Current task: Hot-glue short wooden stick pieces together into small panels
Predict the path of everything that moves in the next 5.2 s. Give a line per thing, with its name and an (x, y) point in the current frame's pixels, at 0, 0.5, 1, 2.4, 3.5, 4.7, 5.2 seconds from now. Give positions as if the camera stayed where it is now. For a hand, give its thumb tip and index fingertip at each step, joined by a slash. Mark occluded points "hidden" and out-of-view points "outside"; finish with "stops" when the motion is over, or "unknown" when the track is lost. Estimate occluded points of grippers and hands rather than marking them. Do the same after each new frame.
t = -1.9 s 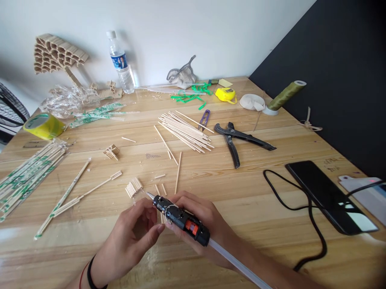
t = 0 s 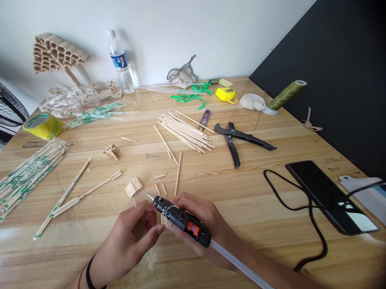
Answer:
black hot glue gun: (181, 219) (181, 219) (181, 219) (177, 220) (185, 202) (179, 209) (187, 207)
left hand: (162, 222)/(163, 219) (162, 223)/(163, 220) (163, 223)/(161, 227) (162, 224)/(160, 231) (162, 224)/(168, 220) (160, 223)/(170, 226) (157, 221)/(167, 221)
right hand: (171, 226)/(172, 223) (172, 227)/(170, 222) (171, 226)/(171, 222) (170, 225)/(170, 225) (174, 209)/(178, 215) (174, 220)/(173, 218) (174, 213)/(174, 212)

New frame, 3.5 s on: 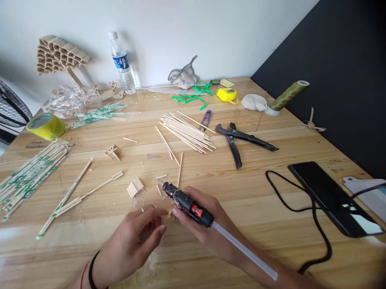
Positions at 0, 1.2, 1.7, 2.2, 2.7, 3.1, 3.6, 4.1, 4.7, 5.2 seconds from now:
black hot glue gun: (186, 203) (181, 210) (188, 208) (190, 202) (187, 204) (188, 207) (194, 196) (197, 205) (198, 212) (198, 212)
small flat panel of short sticks: (171, 214) (169, 214) (171, 215) (168, 224) (167, 226) (167, 228) (153, 209) (145, 202) (148, 204) (150, 203)
left hand: (163, 224)/(170, 221) (162, 223)/(172, 227) (159, 222)/(169, 222) (166, 230)/(173, 216) (168, 233)/(169, 220) (168, 235)/(165, 226) (152, 216)/(150, 204) (143, 207)/(146, 198) (147, 208)/(149, 200) (145, 209)/(153, 198)
right hand: (175, 209)/(180, 215) (176, 221)/(175, 218) (176, 213)/(175, 212) (171, 216)/(178, 212) (169, 228)/(179, 217) (170, 221)/(178, 220) (177, 202)/(186, 218) (180, 213)/(191, 226) (179, 222)/(186, 236) (178, 223)/(179, 235)

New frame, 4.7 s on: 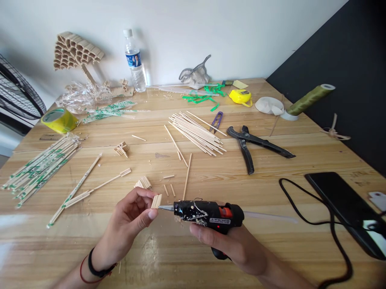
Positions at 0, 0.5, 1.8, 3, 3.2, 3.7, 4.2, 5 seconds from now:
black hot glue gun: (209, 215) (209, 216) (208, 211) (207, 206) (209, 200) (209, 206) (204, 214) (206, 223)
small flat panel of short sticks: (156, 202) (159, 202) (156, 200) (156, 199) (158, 203) (173, 219) (172, 229) (175, 232)
left hand: (156, 207)/(157, 198) (154, 208)/(162, 197) (151, 204)/(159, 195) (151, 203)/(158, 195) (152, 206)/(161, 200) (164, 221)/(176, 219) (172, 226)/(172, 247) (174, 229)/(174, 246)
right hand: (189, 224)/(195, 238) (188, 225)/(187, 237) (188, 216)/(186, 228) (187, 208)/(187, 220) (188, 204)/(195, 215) (180, 218)/(181, 212) (177, 239)/(174, 217) (176, 251)/(174, 221)

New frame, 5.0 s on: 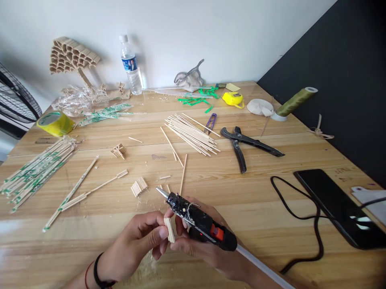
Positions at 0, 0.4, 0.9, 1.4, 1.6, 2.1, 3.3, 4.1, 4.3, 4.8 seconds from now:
black hot glue gun: (199, 220) (198, 207) (189, 208) (152, 182) (142, 181) (176, 188) (186, 219) (184, 223) (183, 222) (188, 223)
small flat panel of short sticks: (170, 230) (171, 217) (160, 215) (112, 209) (103, 214) (123, 205) (151, 212) (152, 215) (152, 213) (152, 216)
roof-shaped assembly of short sticks: (139, 187) (139, 187) (139, 187) (139, 187) (140, 189) (159, 195) (167, 212) (167, 214) stops
left hand: (169, 227)/(170, 244) (170, 230)/(171, 205) (159, 223)/(164, 206) (112, 220)/(115, 207) (104, 222)/(111, 210) (126, 218)/(128, 198) (145, 225)/(153, 212) (145, 225)/(154, 217) (148, 224)/(156, 210) (152, 222)/(158, 211)
right hand: (171, 248)/(169, 219) (168, 231)/(171, 208) (157, 228)/(162, 208) (143, 202)/(140, 185) (138, 198)/(135, 186) (157, 209)/(158, 189) (164, 219)/(161, 201) (166, 219)/(159, 205) (166, 218)/(159, 204) (162, 222)/(161, 205)

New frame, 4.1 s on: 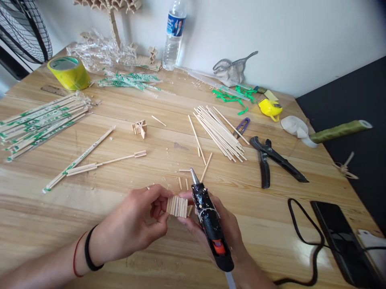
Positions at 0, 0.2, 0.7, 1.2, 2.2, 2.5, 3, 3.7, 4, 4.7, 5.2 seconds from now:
black hot glue gun: (210, 225) (211, 224) (217, 227) (219, 230) (214, 208) (217, 203) (222, 203) stops
small flat panel of short sticks: (171, 206) (171, 204) (173, 208) (172, 210) (176, 209) (182, 219) (184, 220) (181, 214) (181, 213) (182, 211) (183, 210)
roof-shaped assembly of short sticks: (181, 207) (181, 206) (182, 209) (181, 212) (180, 212) (183, 219) (181, 219) (179, 212) (180, 210) stops
left hand: (162, 214)/(174, 208) (165, 214)/(177, 202) (173, 214)/(180, 204) (176, 219)/(179, 207) (177, 212)/(174, 215) (176, 222)/(184, 220) (174, 221)/(183, 220) (168, 211)/(180, 212) (168, 210)/(182, 210) (170, 210)/(183, 211) (174, 209)/(184, 209)
right hand: (184, 213)/(185, 199) (184, 212)/(186, 198) (181, 216)/(185, 199) (182, 220)/(187, 201) (190, 210)/(187, 202) (196, 207)/(195, 208) (199, 212)/(197, 204) (200, 220)/(202, 204) (198, 216)/(199, 200) (199, 213)/(194, 197) (197, 211)/(201, 202)

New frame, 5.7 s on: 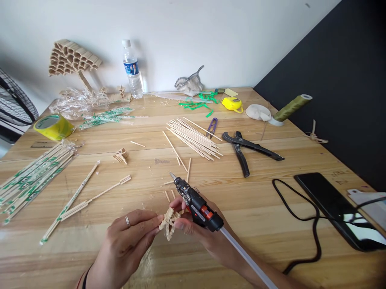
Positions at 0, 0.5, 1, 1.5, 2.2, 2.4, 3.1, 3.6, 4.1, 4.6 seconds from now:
black hot glue gun: (198, 205) (197, 208) (194, 213) (190, 220) (188, 223) (188, 223) (189, 222) (191, 219) (190, 218) (190, 215)
small flat panel of short sticks: (164, 222) (163, 223) (161, 223) (157, 227) (156, 230) (155, 230) (155, 230) (156, 227) stops
roof-shaped assembly of short sticks: (171, 222) (170, 222) (169, 219) (167, 223) (165, 228) (164, 227) (166, 227) (166, 224) stops
left hand: (155, 226)/(167, 222) (159, 229)/(165, 222) (163, 230)/(163, 219) (162, 233)/(161, 223) (159, 234)/(161, 223) (157, 234)/(158, 222) (161, 234)/(161, 222) (161, 233)/(164, 219) stops
right hand: (172, 220)/(179, 209) (172, 225)/(177, 211) (170, 228)/(169, 207) (168, 236)/(167, 213) (167, 240)/(171, 223) (167, 239)/(171, 222) (168, 237)/(169, 217) (169, 235)/(170, 216) (169, 233)/(171, 217) (170, 229)/(171, 216)

